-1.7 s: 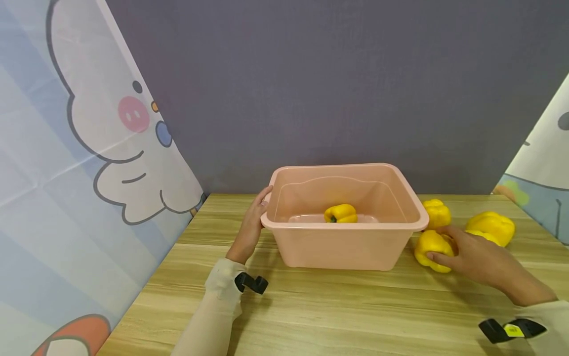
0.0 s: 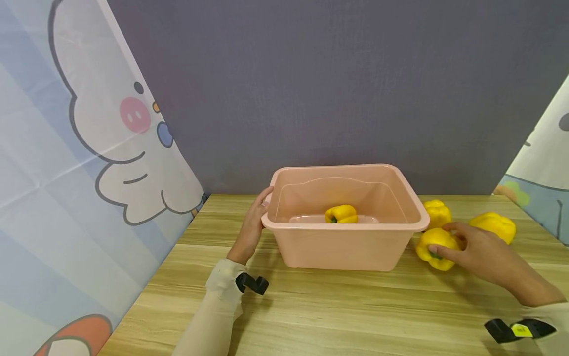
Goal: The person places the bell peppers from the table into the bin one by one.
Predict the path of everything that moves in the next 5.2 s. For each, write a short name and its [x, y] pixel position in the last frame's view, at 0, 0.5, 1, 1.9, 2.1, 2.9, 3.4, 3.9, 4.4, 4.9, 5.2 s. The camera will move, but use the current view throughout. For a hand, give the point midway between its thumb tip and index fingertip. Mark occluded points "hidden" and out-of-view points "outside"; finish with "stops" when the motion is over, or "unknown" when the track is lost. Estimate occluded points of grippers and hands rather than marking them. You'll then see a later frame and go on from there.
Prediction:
yellow bell pepper: [437, 248] [441, 244] [445, 239] [448, 232] [449, 230] [456, 222] [459, 218] [462, 216] stops
right hand: [446, 242] [451, 238] [456, 233] [463, 223] [465, 222] [474, 213] [479, 209] [483, 206] [489, 203] stops

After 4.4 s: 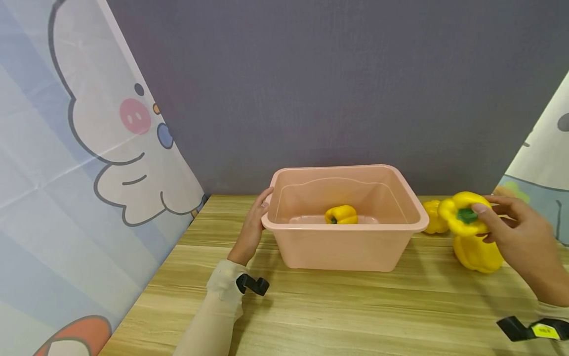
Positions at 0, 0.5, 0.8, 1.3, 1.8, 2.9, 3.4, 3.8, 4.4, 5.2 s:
yellow bell pepper: [465, 214] [464, 213] [464, 213] [464, 212] [463, 212] [462, 210] [453, 204] [442, 198] [436, 195] [423, 189]
right hand: [491, 204] [491, 203] [489, 203] [489, 202] [487, 202] [487, 200] [479, 193] [464, 190] [458, 186] [443, 178]

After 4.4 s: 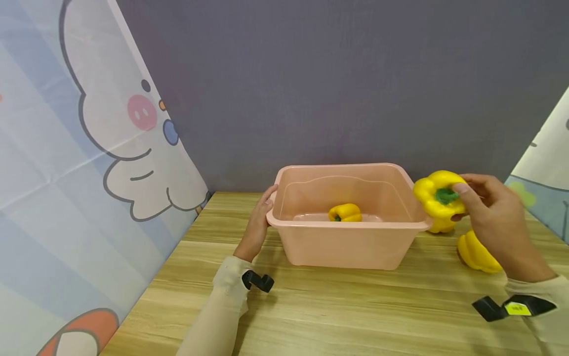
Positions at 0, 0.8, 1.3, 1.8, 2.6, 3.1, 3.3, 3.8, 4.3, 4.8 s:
yellow bell pepper: [441, 194] [428, 188] [423, 181] [420, 175] [412, 173] [405, 173] [403, 173] [394, 173] [387, 178] [384, 182]
right hand: [463, 185] [448, 177] [442, 169] [439, 162] [426, 159] [416, 159] [412, 159] [398, 160] [389, 163] [386, 168]

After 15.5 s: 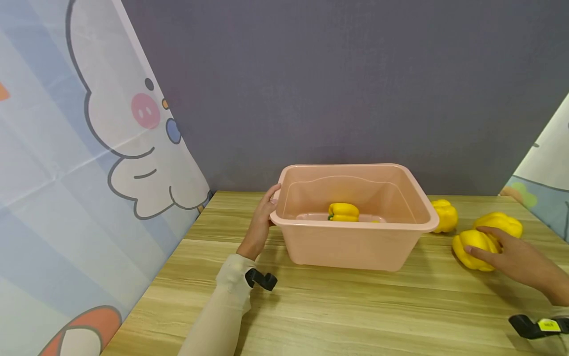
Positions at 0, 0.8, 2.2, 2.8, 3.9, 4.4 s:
yellow bell pepper: [476, 250] [476, 249] [476, 247] [475, 244] [476, 238] [476, 232]
right hand: [486, 241] [489, 240] [491, 238] [494, 235] [501, 229] [496, 224]

